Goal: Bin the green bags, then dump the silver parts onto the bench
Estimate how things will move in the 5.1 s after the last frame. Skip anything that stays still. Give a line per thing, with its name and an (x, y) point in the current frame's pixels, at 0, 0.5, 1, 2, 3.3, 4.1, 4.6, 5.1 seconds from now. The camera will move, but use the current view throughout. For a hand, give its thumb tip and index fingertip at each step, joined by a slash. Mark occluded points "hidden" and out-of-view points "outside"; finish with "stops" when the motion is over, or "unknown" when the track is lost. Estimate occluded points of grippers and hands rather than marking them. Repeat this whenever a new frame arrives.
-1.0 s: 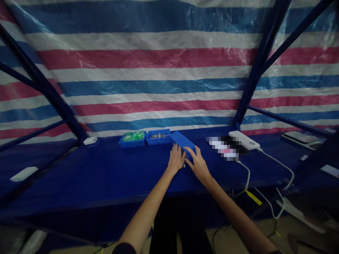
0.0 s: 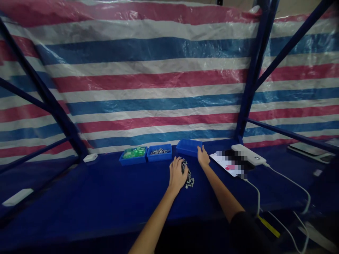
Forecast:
blue plastic bin: (189, 147) (186, 149) (185, 151) (185, 154) stops
blue plastic bin: (159, 152) (159, 152) (161, 154) (155, 167) (168, 180) (167, 167) (163, 168) (162, 167)
left hand: (185, 166)/(185, 161) (174, 159)/(173, 152) (172, 160)/(172, 154) (169, 175)/(166, 174) (163, 179)/(166, 171) (166, 170)/(168, 164) (166, 171)/(166, 166) unknown
right hand: (198, 146)/(202, 144) (197, 147)/(196, 144) (199, 147)/(195, 145) (199, 155)/(198, 149) (173, 183)/(180, 170) (167, 186)/(166, 168) (165, 187)/(160, 170) (167, 183)/(162, 167)

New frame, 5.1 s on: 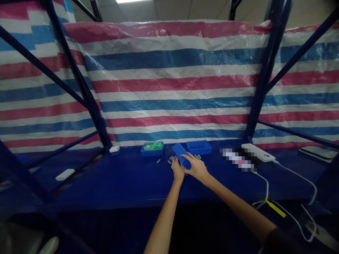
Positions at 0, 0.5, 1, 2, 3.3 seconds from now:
blue plastic bin: (182, 155) (189, 143) (175, 145) (176, 147) (179, 147)
right hand: (185, 169)/(181, 156) (192, 146)/(193, 136) (183, 138)/(183, 135) (185, 152)/(182, 145) (198, 151)/(194, 145)

